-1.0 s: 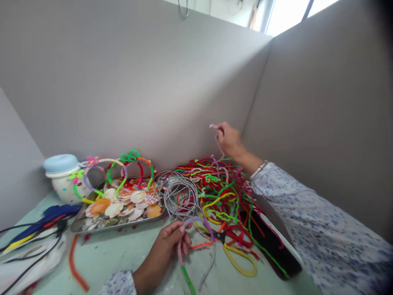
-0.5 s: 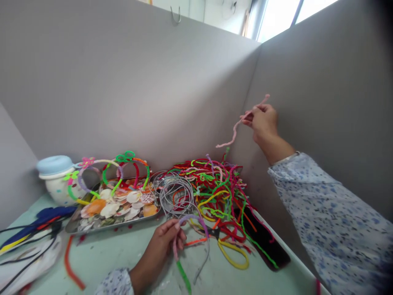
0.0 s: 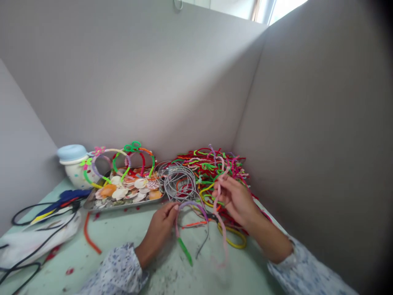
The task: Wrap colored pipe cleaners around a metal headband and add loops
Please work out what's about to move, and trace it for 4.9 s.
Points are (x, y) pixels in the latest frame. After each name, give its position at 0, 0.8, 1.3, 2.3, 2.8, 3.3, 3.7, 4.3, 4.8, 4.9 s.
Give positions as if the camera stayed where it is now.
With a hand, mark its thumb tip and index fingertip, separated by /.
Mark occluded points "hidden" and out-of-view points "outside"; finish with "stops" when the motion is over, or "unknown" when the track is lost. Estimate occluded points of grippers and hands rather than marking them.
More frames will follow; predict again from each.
light pink pipe cleaner: (218, 216) (207, 219) (213, 226) (201, 249) (204, 248) (206, 251) (210, 247) (210, 248) (210, 251) (210, 251)
left hand: (179, 206)/(182, 210) (210, 265)/(202, 247) (214, 262)/(205, 268) (189, 219)/(191, 226) (190, 220)/(190, 219) (188, 219)/(190, 227) (190, 217)/(190, 225) (192, 221)/(190, 230) (188, 219)/(187, 225) (187, 218)/(186, 226)
right hand: (219, 179)/(220, 180) (219, 195)/(216, 201) (219, 197)/(217, 204) (192, 221)/(194, 231) (194, 218)/(195, 230) (192, 223)/(194, 233) (193, 219)/(196, 229) (195, 219)/(195, 228) (193, 222)/(194, 232) (193, 223)/(194, 233)

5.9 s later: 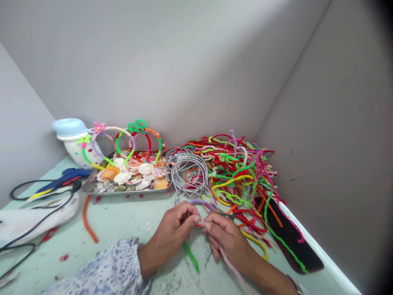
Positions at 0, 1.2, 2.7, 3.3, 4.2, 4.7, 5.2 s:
light pink pipe cleaner: (227, 261) (223, 261) (196, 240) (194, 240) (190, 245) (190, 246) (211, 247)
left hand: (199, 215)/(198, 222) (199, 217)/(200, 220) (185, 196)/(186, 208) (179, 193)/(179, 205) (177, 190)/(174, 203) (174, 188)/(172, 199) (172, 186)/(178, 198)
right hand: (205, 222)/(207, 234) (205, 222)/(206, 235) (194, 242)/(203, 259) (194, 242)/(202, 259) (193, 263)/(206, 275) (193, 268)/(213, 280) (207, 243)/(213, 262)

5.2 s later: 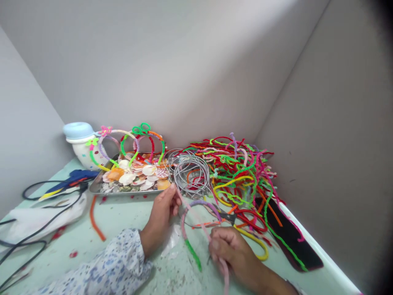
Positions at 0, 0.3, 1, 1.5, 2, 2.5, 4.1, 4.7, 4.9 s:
light pink pipe cleaner: (214, 244) (216, 228) (229, 206) (247, 210) (241, 189) (234, 185) (244, 191) (250, 210) (242, 205)
left hand: (176, 186)/(181, 198) (198, 211)/(197, 222) (213, 253)/(204, 260) (215, 261)/(212, 267) (207, 234)/(204, 256) (207, 222)/(216, 242) (217, 242)/(223, 259) (244, 292)/outside (233, 273)/(233, 292)
right hand: (210, 240)/(216, 258) (218, 213)/(216, 223) (225, 210)/(225, 217) (252, 193)/(250, 200) (274, 140)/(273, 151) (252, 140)/(255, 151) unknown

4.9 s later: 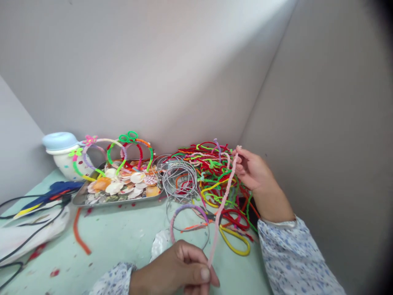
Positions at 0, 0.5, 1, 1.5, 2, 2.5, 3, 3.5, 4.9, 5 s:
light pink pipe cleaner: (222, 206) (228, 206) (232, 216) (179, 182) (150, 175) (216, 173) (209, 177) (236, 175) (245, 268) (245, 274)
metal headband partly wrapped in green, pink and purple: (187, 206) (187, 206) (187, 206) (187, 206) (187, 206) (187, 206) (187, 203) (186, 199) (195, 201) (195, 202)
left hand: (213, 269)/(214, 288) (210, 261)/(210, 280) (223, 288)/outside (199, 226)/(199, 238) (196, 227)/(192, 242) (201, 252)/(200, 248) (206, 255)/(201, 246) (197, 234)/(199, 226) stops
right hand: (236, 146)/(236, 153) (247, 145)/(243, 153) (240, 148)/(240, 158) (218, 161)/(218, 171) (191, 218)/(194, 222) (213, 213)/(217, 222) (207, 221)/(208, 228) (212, 223)/(212, 227) (210, 239)/(211, 239) (209, 242)/(209, 243)

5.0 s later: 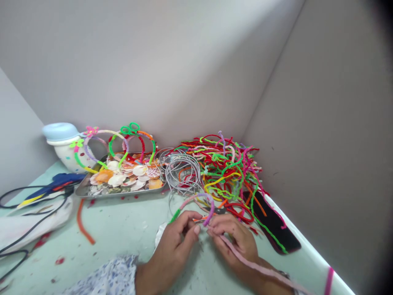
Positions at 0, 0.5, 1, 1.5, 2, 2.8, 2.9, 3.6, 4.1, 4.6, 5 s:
light pink pipe cleaner: (252, 265) (244, 275) (240, 275) (237, 276) (236, 274) (245, 269) (248, 268) (263, 259) (275, 248) (270, 233) (256, 217)
metal headband partly wrapped in green, pink and purple: (200, 194) (201, 198) (199, 198) (198, 193) (199, 195) (199, 199) (199, 200) (198, 206) (198, 207) (198, 203) (196, 203)
left hand: (200, 226)/(203, 221) (201, 225)/(206, 239) (201, 225)/(204, 238) (203, 226)/(207, 235) (202, 225)/(205, 235) (200, 228)/(204, 233) (200, 229)/(205, 232) (198, 238)/(207, 238) (197, 240)/(205, 242) (199, 232)/(205, 232) (199, 234)/(207, 233)
right hand: (214, 234)/(214, 235) (213, 240)/(210, 241) (212, 241)/(208, 242) (211, 240)/(207, 244) (211, 239)/(206, 240) (213, 235)/(208, 228) (213, 234)/(208, 226) (214, 233)/(208, 236) (212, 232)/(208, 234) stops

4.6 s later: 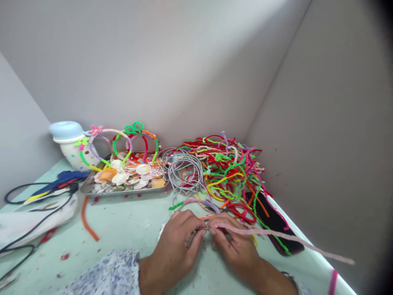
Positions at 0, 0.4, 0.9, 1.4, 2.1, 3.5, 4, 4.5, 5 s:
light pink pipe cleaner: (273, 234) (260, 217) (241, 198) (228, 189) (223, 187) (224, 191) (223, 195) stops
left hand: (202, 231)/(208, 231) (202, 233)/(210, 232) (202, 235)/(204, 237) (203, 240)/(206, 243) (201, 230)/(201, 232) (199, 234)/(205, 237) (198, 233)/(205, 236) (195, 235)/(205, 237) (198, 232)/(209, 232)
right hand: (216, 228)/(210, 231) (212, 228)/(209, 232) (208, 228)/(209, 238) (206, 229)/(210, 241) (212, 235)/(207, 231) (209, 235)/(206, 234) (210, 236)/(207, 235) stops

